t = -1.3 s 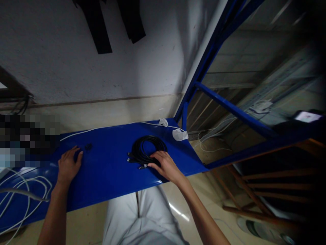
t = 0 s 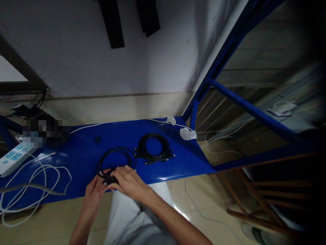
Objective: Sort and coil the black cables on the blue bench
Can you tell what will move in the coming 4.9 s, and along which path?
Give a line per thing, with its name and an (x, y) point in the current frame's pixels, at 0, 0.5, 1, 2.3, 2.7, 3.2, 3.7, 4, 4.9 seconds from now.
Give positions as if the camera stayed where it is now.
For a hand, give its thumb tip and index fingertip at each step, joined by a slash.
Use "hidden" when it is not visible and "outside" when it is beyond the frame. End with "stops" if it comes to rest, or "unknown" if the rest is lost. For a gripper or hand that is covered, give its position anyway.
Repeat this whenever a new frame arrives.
single coiled black cable: (117, 164) (114, 161) (115, 160) (127, 156) stops
bundle of coiled black cables: (154, 148) (154, 148) (161, 140) stops
small black twist tie: (98, 140) (98, 140) (98, 140) (98, 140) (98, 140) (96, 141) (93, 143) (91, 144) (132, 166)
left hand: (105, 173)/(109, 169) (104, 177)/(98, 170) (107, 178)/(106, 168) (114, 171)/(118, 166) (102, 146)/(98, 144) (96, 142)/(95, 142) (93, 142)/(91, 141) (90, 142)/(89, 142) (132, 166)/(130, 160)
right hand: (107, 189)/(112, 177) (131, 173)/(130, 161) (153, 157)/(145, 153) (135, 171)/(128, 163) (134, 172)/(126, 170) (132, 172)/(127, 169) (131, 173)/(128, 167) (130, 173)/(128, 167) (131, 172)/(132, 169)

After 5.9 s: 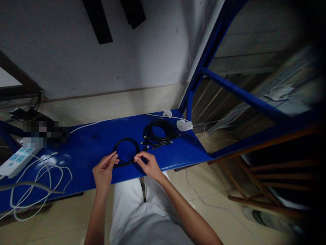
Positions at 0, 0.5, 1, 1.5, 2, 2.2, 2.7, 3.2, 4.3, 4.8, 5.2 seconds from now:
small black twist tie: (133, 159) (136, 152) (137, 155) (136, 156) (134, 157) (134, 158) (132, 159) (133, 156) stops
left hand: (117, 156)/(115, 151) (101, 158)/(97, 158) (100, 160)/(97, 160) (94, 162)/(97, 156) (111, 167)/(110, 160) (114, 177)/(113, 169) (94, 154)/(95, 151) (130, 167)/(129, 159) (131, 159)/(134, 151) (131, 159)/(134, 155) (130, 158)/(132, 155)

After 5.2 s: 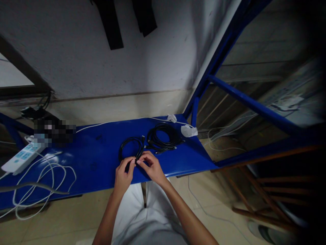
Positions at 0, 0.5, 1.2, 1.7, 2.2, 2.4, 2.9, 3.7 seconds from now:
right hand: (138, 161)/(139, 161) (138, 161)/(143, 159) (139, 160)/(144, 156) (140, 160)/(142, 157) (140, 159)/(141, 156) (140, 159)/(140, 156) stops

